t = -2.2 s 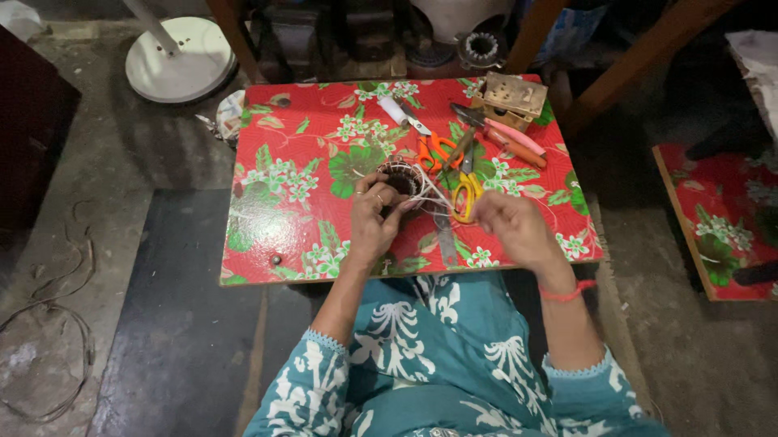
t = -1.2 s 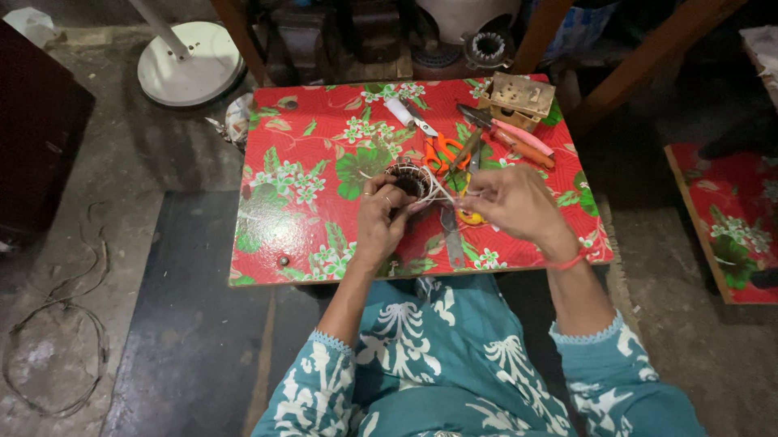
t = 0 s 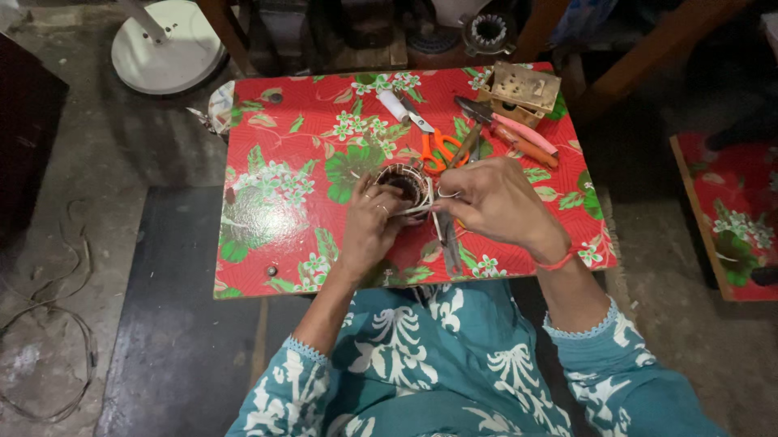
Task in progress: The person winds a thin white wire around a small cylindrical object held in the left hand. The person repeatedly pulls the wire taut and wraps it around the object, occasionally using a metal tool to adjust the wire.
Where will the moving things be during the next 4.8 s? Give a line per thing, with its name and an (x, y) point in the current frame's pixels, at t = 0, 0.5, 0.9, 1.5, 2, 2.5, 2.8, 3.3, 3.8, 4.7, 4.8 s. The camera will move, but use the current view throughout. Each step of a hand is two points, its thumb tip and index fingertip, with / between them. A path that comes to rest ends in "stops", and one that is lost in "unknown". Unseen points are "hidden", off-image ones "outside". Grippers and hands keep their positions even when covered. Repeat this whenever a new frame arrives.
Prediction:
thin white wire: (428, 208) (427, 205) (431, 218) (429, 246) (416, 193) (412, 206) (416, 210) (411, 217) (415, 218) stops
right hand: (437, 207)/(455, 196) (434, 204)/(452, 195) (442, 229)/(464, 219) (437, 275)/(449, 275) (423, 168)/(422, 182) (422, 193)/(424, 190) (428, 216)/(434, 211) (416, 228)/(428, 223) (417, 226)/(435, 224) (415, 239)/(433, 237) (419, 232)/(440, 232)

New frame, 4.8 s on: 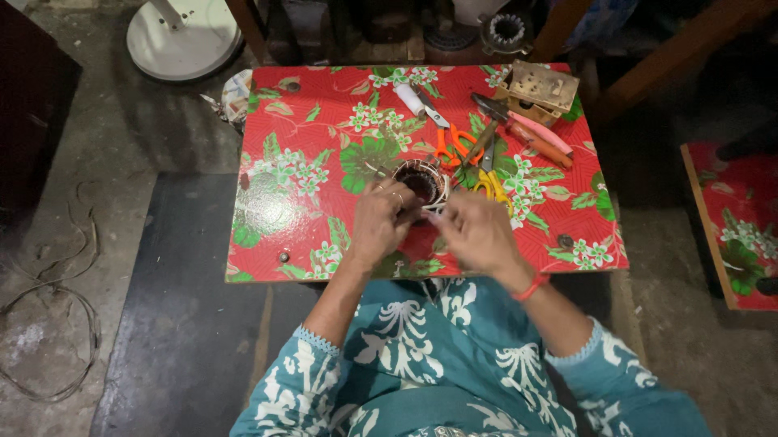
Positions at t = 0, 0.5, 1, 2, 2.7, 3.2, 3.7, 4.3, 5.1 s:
thin white wire: (429, 211) (434, 197) (454, 209) (445, 243) (449, 239) (446, 242) (469, 274) (513, 242) (466, 231)
right hand: (430, 222)/(451, 223) (440, 190)/(452, 187) (481, 206)/(476, 210) (478, 249)/(481, 222) (498, 264)/(499, 261) (436, 272)/(446, 266) (485, 365)/(479, 359) (535, 165)/(540, 164) (496, 167)/(510, 173)

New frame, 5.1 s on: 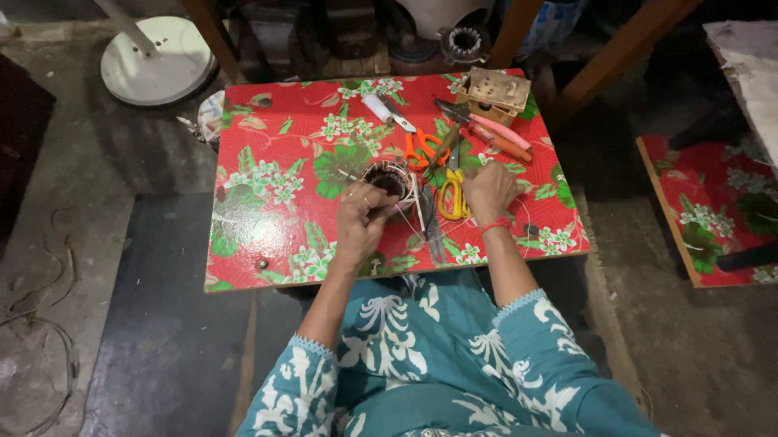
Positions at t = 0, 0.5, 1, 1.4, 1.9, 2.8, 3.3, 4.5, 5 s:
thin white wire: (444, 234) (462, 256) (408, 238) (408, 244) (479, 270) (460, 286) (392, 234) (397, 264) (500, 282)
right hand: (468, 171)/(481, 177) (526, 192)/(525, 194) (433, 273)/(435, 275) (451, 251)/(445, 253) (567, 228)/(563, 231) (393, 243)/(398, 247) (381, 270)/(387, 273) (381, 373)/(379, 359) (613, 301)/(602, 297)

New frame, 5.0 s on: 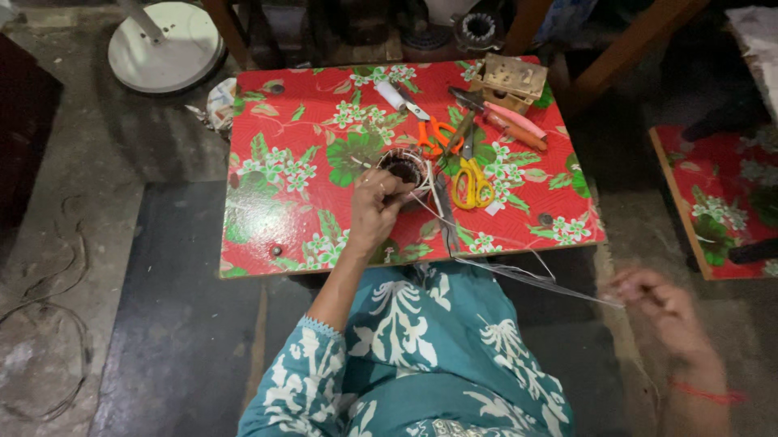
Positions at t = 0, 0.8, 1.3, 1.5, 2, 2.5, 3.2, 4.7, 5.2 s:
cylindrical motor stator with copper windings: (402, 175) (416, 165) (413, 160) (414, 162) (414, 162) (409, 166) (403, 169) stops
thin white wire: (511, 269) (440, 172) (441, 174) (441, 170) (442, 170) (440, 179) (502, 230) (495, 232) (502, 239)
left hand: (411, 197)/(407, 189) (419, 151)/(416, 145) (418, 148)/(415, 143) (419, 151)/(415, 144) (417, 152)/(412, 146) (414, 160)/(409, 155) (412, 188)/(412, 181) stops
right hand: (627, 289)/(616, 284) (439, 189)/(442, 185) (441, 189)/(454, 193) (443, 189)/(452, 191) (441, 187)/(448, 189) (437, 200)/(441, 199) (440, 214)/(443, 213) (433, 217)/(430, 212) (430, 215)/(428, 204)

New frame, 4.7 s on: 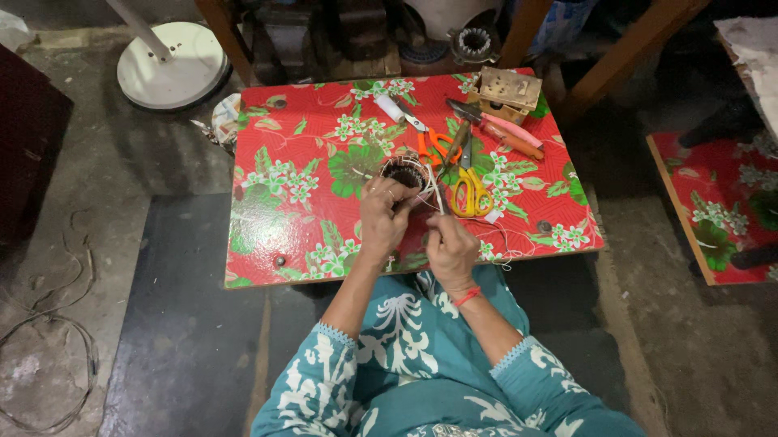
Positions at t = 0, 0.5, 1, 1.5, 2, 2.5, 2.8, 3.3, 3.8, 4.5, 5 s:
cylindrical motor stator with copper windings: (404, 181) (404, 180) (405, 180) (407, 182) (406, 181) (403, 181) (400, 182) (406, 181) (406, 181) (415, 178) (419, 176)
thin white wire: (498, 240) (506, 247) (509, 248) (435, 213) (474, 249) (464, 240) (461, 239) (459, 253) (442, 216) (445, 203) (446, 189)
left hand: (416, 200)/(415, 193) (415, 200)/(415, 193) (415, 201)/(414, 193) (416, 206)/(415, 194) (419, 205)/(413, 200) (414, 205)/(408, 200) (416, 204)/(408, 202) (416, 204)/(415, 195) (419, 202)/(413, 194) (421, 184)/(417, 174) (427, 176)/(421, 169)
right hand: (437, 225)/(434, 221) (434, 224)/(432, 213) (432, 213)/(429, 206) (430, 234)/(434, 224) (410, 202)/(412, 189) (410, 187)/(404, 188) (410, 193)/(410, 196) (455, 155)/(453, 152) (439, 255)/(450, 240) (442, 233)/(448, 233) (451, 214)/(453, 212)

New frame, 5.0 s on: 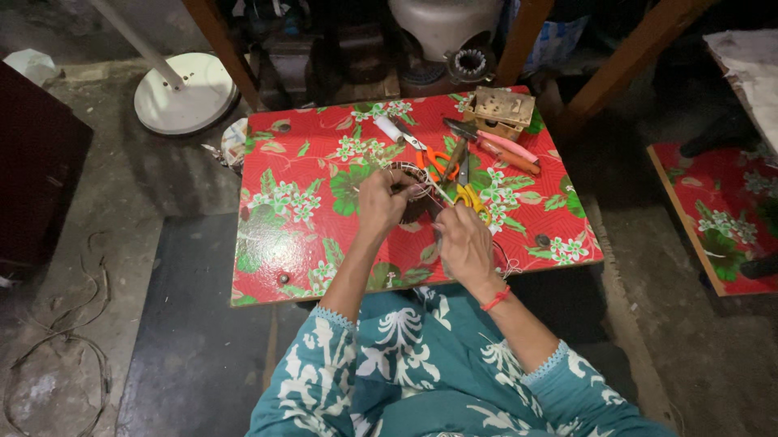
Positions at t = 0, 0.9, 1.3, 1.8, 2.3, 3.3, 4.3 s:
thin white wire: (435, 200) (435, 201) (433, 208) (432, 207) (432, 210) (421, 212) (430, 218)
left hand: (417, 189)/(411, 182) (415, 192)/(409, 184) (415, 202)/(409, 195) (412, 202)/(409, 194) (412, 208)/(408, 202) (409, 214)/(409, 205) (415, 212)/(409, 206)
right hand: (441, 224)/(442, 223) (442, 224)/(442, 221) (441, 225)/(441, 221) (442, 228)/(443, 225) (439, 226)/(443, 225) (425, 219)/(424, 217) (442, 205)/(445, 195)

